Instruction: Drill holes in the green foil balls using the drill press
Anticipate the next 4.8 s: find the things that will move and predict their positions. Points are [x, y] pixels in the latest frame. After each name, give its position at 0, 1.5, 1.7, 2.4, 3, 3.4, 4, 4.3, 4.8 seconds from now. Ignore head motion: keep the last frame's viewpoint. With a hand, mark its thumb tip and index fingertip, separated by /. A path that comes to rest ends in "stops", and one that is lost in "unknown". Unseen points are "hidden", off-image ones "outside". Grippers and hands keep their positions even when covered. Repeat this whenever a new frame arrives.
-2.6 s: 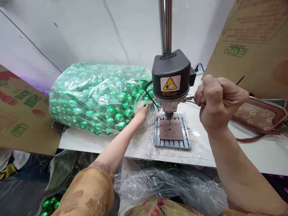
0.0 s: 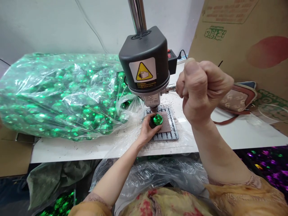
green foil ball: [158, 120] [158, 120] [158, 120] [163, 164] hidden hidden hidden hidden hidden
green foil ball: hidden hidden hidden hidden hidden hidden hidden [138, 115] [150, 119]
left hand: [162, 125]/[157, 114] [162, 124]/[156, 115] [163, 124]/[156, 115] [167, 171]/[166, 160] [151, 157]/[152, 155] [134, 102]/[134, 101] [132, 102]/[133, 97] [135, 113]/[137, 106] [151, 120]/[148, 113]
right hand: [188, 64]/[183, 92] [183, 101]/[195, 115] [182, 106]/[194, 118] [186, 59]/[192, 91] [187, 65]/[188, 93] [185, 71]/[188, 97] [185, 72]/[188, 98] [188, 72]/[188, 98] [188, 71]/[189, 98]

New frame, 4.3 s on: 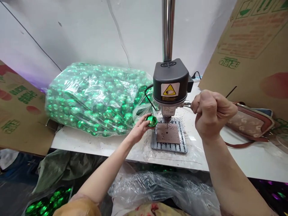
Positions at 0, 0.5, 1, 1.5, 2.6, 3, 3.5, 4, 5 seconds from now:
green foil ball: [152, 121] [162, 127] [168, 129] [168, 129] [169, 129] [165, 132] [155, 177] hidden hidden
left hand: [150, 119]/[152, 113] [163, 127]/[160, 122] [171, 133]/[167, 124] [171, 135]/[167, 124] [171, 134]/[167, 125] [170, 135]/[164, 128] [158, 184]/[160, 172] [152, 146]/[159, 147] [145, 114]/[146, 110]
right hand: [203, 94]/[202, 112] [203, 93]/[202, 112] [204, 94]/[203, 112] [202, 103]/[206, 119] [193, 120]/[203, 131] [202, 82]/[205, 105] [204, 85]/[206, 106] [202, 87]/[202, 107] [201, 89]/[200, 107]

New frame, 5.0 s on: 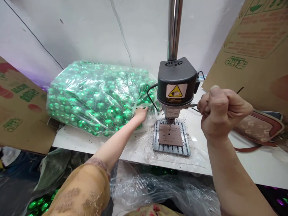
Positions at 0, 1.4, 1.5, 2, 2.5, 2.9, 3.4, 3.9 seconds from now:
green foil ball: hidden [168, 131] [170, 130] [171, 131] [171, 131] [171, 131] [171, 132] [172, 178]
metal drill press lever: [195, 105] [198, 105] [198, 106] [197, 106] [196, 107] [196, 109] [196, 112] [197, 105]
left hand: [147, 114]/[148, 111] [171, 134]/[170, 124] [172, 135]/[170, 124] [175, 137]/[170, 126] [174, 137]/[170, 126] [175, 137]/[170, 126] [175, 137]/[170, 126] [173, 186]/[173, 171]
right hand: [211, 91]/[209, 111] [215, 90]/[212, 110] [214, 91]/[212, 110] [213, 95]/[214, 116] [210, 111]/[213, 126] [204, 117]/[215, 132] [199, 123]/[212, 137] [212, 79]/[214, 103]

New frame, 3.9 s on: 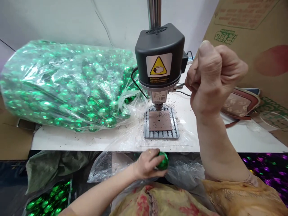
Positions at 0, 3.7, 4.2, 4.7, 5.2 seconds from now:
green foil ball: hidden hidden [135, 108] [143, 117] [151, 115]
metal drill press lever: [183, 85] [183, 66] [184, 64] [187, 63] [185, 69]
right hand: [201, 46]/[203, 80] [191, 14]/[191, 55] [196, 14]/[193, 53] [202, 9]/[194, 51] [204, 3]/[194, 48]

